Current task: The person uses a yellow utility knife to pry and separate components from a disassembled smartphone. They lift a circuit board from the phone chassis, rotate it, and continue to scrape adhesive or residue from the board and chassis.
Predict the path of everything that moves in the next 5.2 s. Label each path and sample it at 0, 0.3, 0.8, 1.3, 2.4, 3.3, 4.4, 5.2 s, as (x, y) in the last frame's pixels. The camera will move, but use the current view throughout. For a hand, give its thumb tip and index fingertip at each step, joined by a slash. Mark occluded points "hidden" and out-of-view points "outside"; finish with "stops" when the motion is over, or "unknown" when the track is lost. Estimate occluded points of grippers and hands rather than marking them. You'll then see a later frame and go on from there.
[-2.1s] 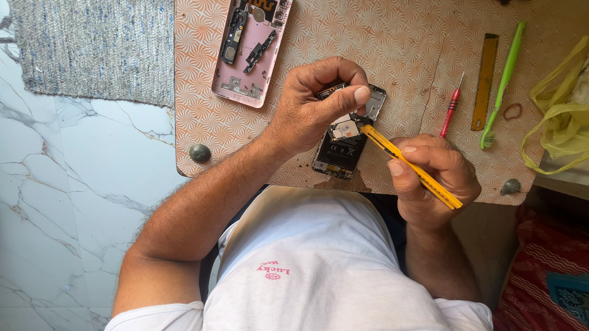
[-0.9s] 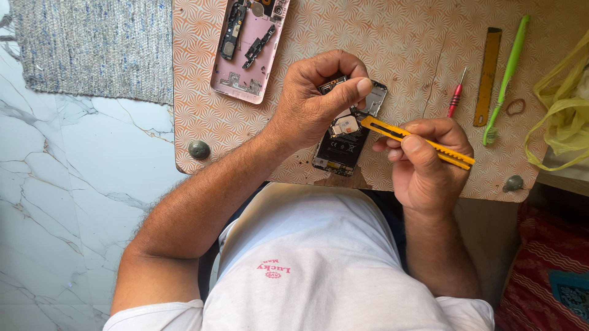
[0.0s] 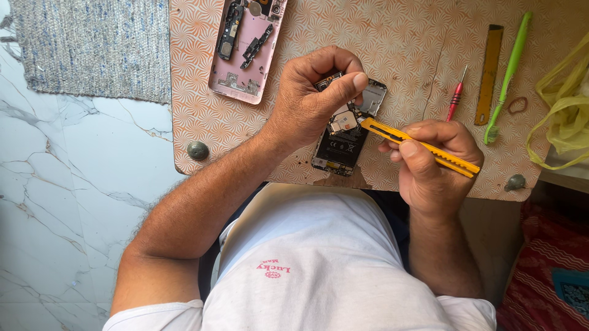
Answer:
yellow utility knife: (421, 148) (420, 149) (419, 147) (418, 144) (415, 153) (408, 161) (426, 152) (427, 177)
left hand: (362, 81)/(360, 81) (361, 80)/(359, 79) (363, 81)/(360, 82) (362, 81)/(361, 81) (360, 85)/(356, 87) (356, 95)/(350, 95) (365, 86)/(369, 80) (368, 97)/(371, 86)
right hand: (410, 143)/(415, 140) (409, 146)/(415, 143) (411, 143)/(414, 138) (411, 139)/(414, 139) (409, 148)/(412, 146) (405, 158)/(406, 159) (424, 146)/(421, 146) (421, 172)/(436, 161)

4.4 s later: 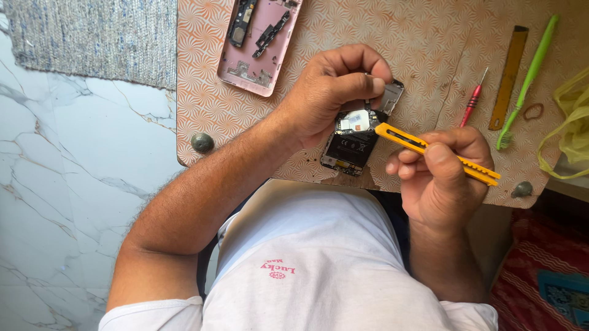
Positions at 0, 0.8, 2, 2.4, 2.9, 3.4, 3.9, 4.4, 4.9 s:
yellow utility knife: (437, 154) (438, 181) (426, 173) (449, 147) (457, 113) (464, 123) (461, 123) (459, 124) (454, 123)
phone main circuit board: (357, 108) (358, 110) (360, 111) (362, 103) (392, 106) (407, 119) (406, 118) stops
left hand: (380, 84)/(384, 77) (383, 96)/(386, 84) (380, 100)/(385, 86) (387, 84)/(390, 72) (378, 111)/(407, 60) (389, 143)/(419, 79) (393, 143)/(416, 80) (392, 139)/(412, 79) (393, 135)/(413, 75)
right hand: (437, 149)/(433, 149) (433, 176)/(449, 166) (416, 169)/(427, 163) (424, 151)/(444, 131) (419, 124)/(455, 101) (434, 134)/(457, 111) (431, 133)/(451, 110) (431, 133)/(451, 110) (424, 130)/(443, 108)

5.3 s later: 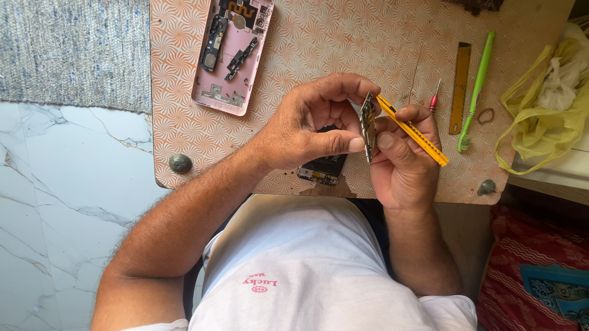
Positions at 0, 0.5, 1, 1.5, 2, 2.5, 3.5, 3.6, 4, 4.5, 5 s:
yellow utility knife: (411, 130) (429, 138) (433, 156) (435, 155) (438, 139) (444, 137) (443, 140) (448, 141) (445, 141) (446, 142) (438, 146)
phone main circuit board: (368, 127) (365, 132) (365, 134) (365, 134) (370, 127) (375, 126) (379, 121) (382, 121) (381, 122) (382, 122) (376, 124)
left hand: (360, 147)/(373, 89) (347, 153)/(377, 102) (343, 145)/(380, 103) (344, 145)/(382, 102) (354, 142)/(378, 94) (359, 147)/(379, 87) (360, 141)/(374, 83) (358, 139)/(375, 87) (341, 116)/(372, 84) (338, 123)/(373, 86) (343, 132)/(369, 85)
right hand: (387, 137)/(404, 114) (391, 146)/(427, 129) (390, 157)/(433, 151) (392, 155)/(437, 148) (399, 143)/(438, 132) (409, 141)/(445, 129) (384, 156)/(448, 133) (387, 155)/(451, 135) (385, 157)/(448, 136) (385, 155)/(450, 137) (379, 157)/(441, 142)

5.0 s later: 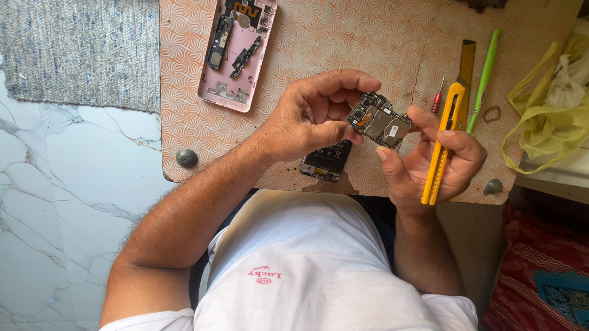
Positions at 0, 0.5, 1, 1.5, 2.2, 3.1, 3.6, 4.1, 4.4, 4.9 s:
yellow utility knife: (444, 143) (439, 140) (438, 142) (444, 138) (445, 137) (436, 138) (443, 140) (430, 125) (424, 119) (426, 120)
left hand: (347, 129)/(373, 82) (356, 134)/(371, 82) (354, 137)/(369, 85) (352, 136)/(369, 88) (353, 137)/(373, 93) (351, 116)/(360, 97) (344, 129)/(354, 116) (358, 139)/(374, 82) (357, 136)/(370, 85) (354, 120)/(367, 93)
right hand: (383, 154)/(447, 138) (381, 154)/(443, 135) (383, 156)/(441, 136) (400, 145)/(445, 133) (405, 140)/(446, 129) (404, 141)/(434, 129) (405, 136)/(444, 130) (386, 147)/(428, 118) (369, 154)/(423, 109) (375, 160)/(425, 112)

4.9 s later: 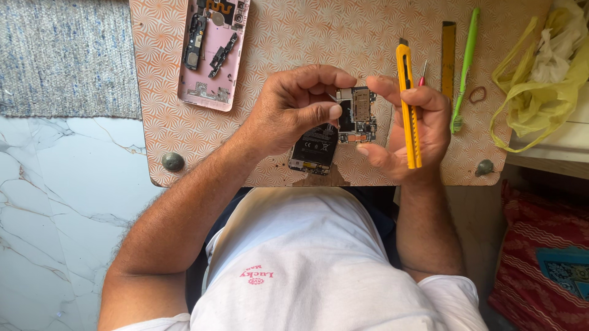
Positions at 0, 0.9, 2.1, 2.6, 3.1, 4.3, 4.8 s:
yellow utility knife: (409, 105) (412, 100) (427, 115) (431, 113) (429, 111) (430, 118) (425, 118)
phone main circuit board: (356, 115) (357, 113) (358, 107) (358, 105) (358, 102) (358, 105) (357, 107)
left hand: (338, 111)/(349, 82) (339, 110)/(348, 81) (339, 120)/(349, 71) (340, 121)/(349, 69) (340, 116)/(346, 65) (340, 119)/(347, 69) (341, 116)/(347, 73)
right hand: (362, 149)/(408, 97) (366, 148)/(411, 91) (383, 135)/(427, 108) (386, 127)/(433, 107) (377, 138)/(433, 105) (375, 141)/(433, 109) (378, 135)/(425, 113)

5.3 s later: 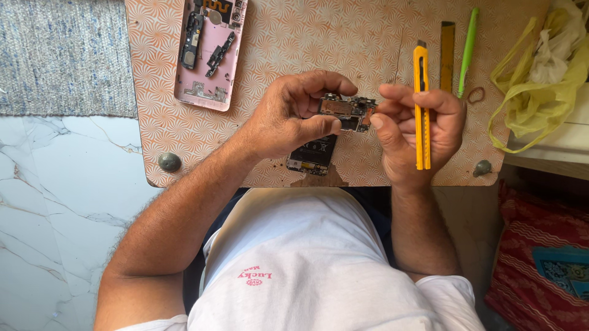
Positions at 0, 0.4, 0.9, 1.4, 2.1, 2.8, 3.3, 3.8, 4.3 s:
yellow utility knife: (421, 107) (422, 103) (425, 107) (444, 114) (411, 143) (409, 144) (406, 143) (401, 135) (400, 132)
phone main circuit board: (347, 112) (345, 113) (345, 113) (342, 108) (337, 104) (332, 99) (332, 110) (334, 109) (336, 108)
left hand: (341, 127)/(351, 87) (335, 122)/(350, 92) (329, 118)/(350, 94) (332, 113)/(346, 91) (336, 111)/(340, 90) (332, 110)/(333, 66) (334, 104)/(336, 88) (335, 105)/(338, 87) (339, 102)/(346, 86)
right hand: (378, 116)/(419, 97) (377, 113)/(418, 94) (402, 116)/(421, 99) (437, 128)/(445, 102) (406, 158)/(416, 122) (398, 138)/(405, 124) (390, 134)/(401, 121) (385, 128)/(394, 117) (386, 126)/(395, 113)

